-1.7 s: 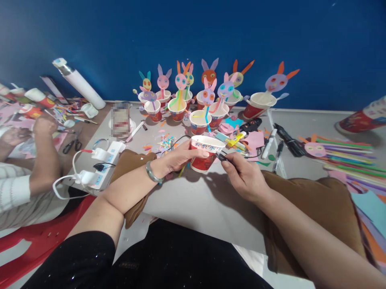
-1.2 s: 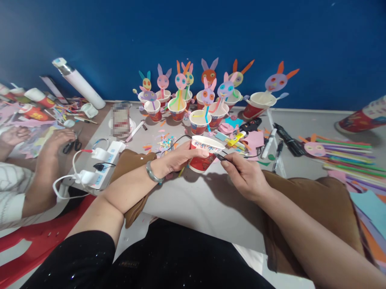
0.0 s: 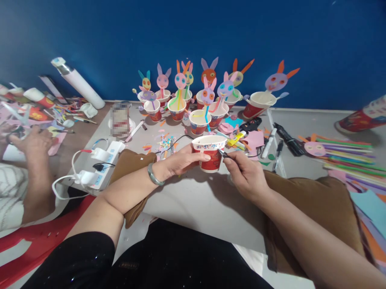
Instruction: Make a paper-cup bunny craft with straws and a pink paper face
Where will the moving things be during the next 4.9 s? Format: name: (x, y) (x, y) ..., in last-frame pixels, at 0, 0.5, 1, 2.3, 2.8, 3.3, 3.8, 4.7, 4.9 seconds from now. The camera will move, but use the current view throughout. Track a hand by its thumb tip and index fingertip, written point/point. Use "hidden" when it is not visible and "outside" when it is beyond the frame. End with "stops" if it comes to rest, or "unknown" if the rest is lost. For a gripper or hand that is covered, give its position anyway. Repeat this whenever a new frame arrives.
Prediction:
small black thread snips: (224, 155) (224, 154) (224, 153) (238, 158) (240, 176) (237, 166) (233, 167) (226, 162) (225, 159)
left hand: (213, 158)/(219, 147) (217, 157)/(220, 150) (219, 158)/(219, 150) (220, 169)/(214, 143) (211, 160)/(217, 146) (207, 159)/(213, 144) (217, 174)/(216, 147) (213, 156)/(206, 141) (213, 156)/(205, 141)
right hand: (225, 159)/(225, 163) (225, 158)/(227, 166) (225, 157)/(227, 166) (224, 158)/(226, 160) (223, 169)/(225, 172) (225, 164)/(228, 162) (221, 164)/(222, 162) (214, 162)/(219, 164) (216, 162)/(221, 157)

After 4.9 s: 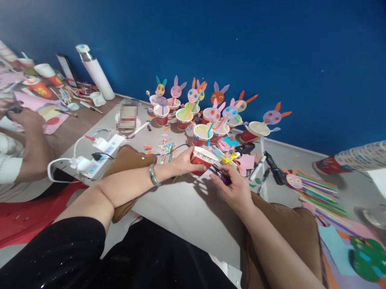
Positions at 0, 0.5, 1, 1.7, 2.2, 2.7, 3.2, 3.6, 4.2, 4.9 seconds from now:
right hand: (211, 174)/(217, 171) (217, 175)/(221, 169) (215, 176)/(222, 177) (218, 179)/(224, 186) (219, 179)/(224, 181) (220, 178)/(223, 173) (219, 177)/(223, 173) (217, 177)/(221, 173) (218, 178)/(219, 178) (218, 177)/(220, 177)

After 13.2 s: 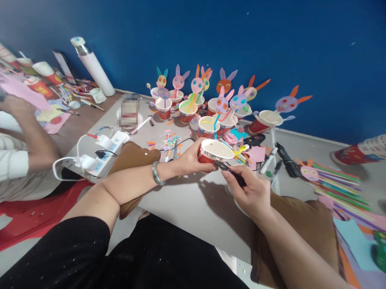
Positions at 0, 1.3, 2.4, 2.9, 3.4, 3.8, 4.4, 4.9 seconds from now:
red and white paper cup: (215, 153) (215, 153) (216, 155) (216, 163) (213, 162) (217, 155) (217, 158) (218, 162)
small black thread snips: (226, 167) (226, 167) (246, 173) (246, 161) (239, 161) (241, 163) (238, 173) (243, 173)
left hand: (219, 169)/(214, 144) (221, 169)/(213, 146) (221, 172)/(217, 145) (222, 176)/(219, 152) (217, 154)/(219, 151) (220, 174)/(219, 143) (216, 174)/(221, 144) (220, 174)/(223, 153)
right hand: (224, 172)/(227, 171) (226, 171)/(226, 172) (230, 171)/(243, 167) (235, 161)/(237, 160) (229, 163)/(229, 171) (229, 163)/(226, 168) (226, 169)/(228, 165) (232, 170)/(234, 162)

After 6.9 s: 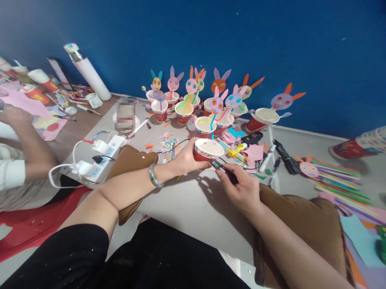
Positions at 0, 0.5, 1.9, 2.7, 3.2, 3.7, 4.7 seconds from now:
red and white paper cup: (207, 152) (207, 151) (208, 157) (209, 158) (210, 155) (209, 153) (211, 160)

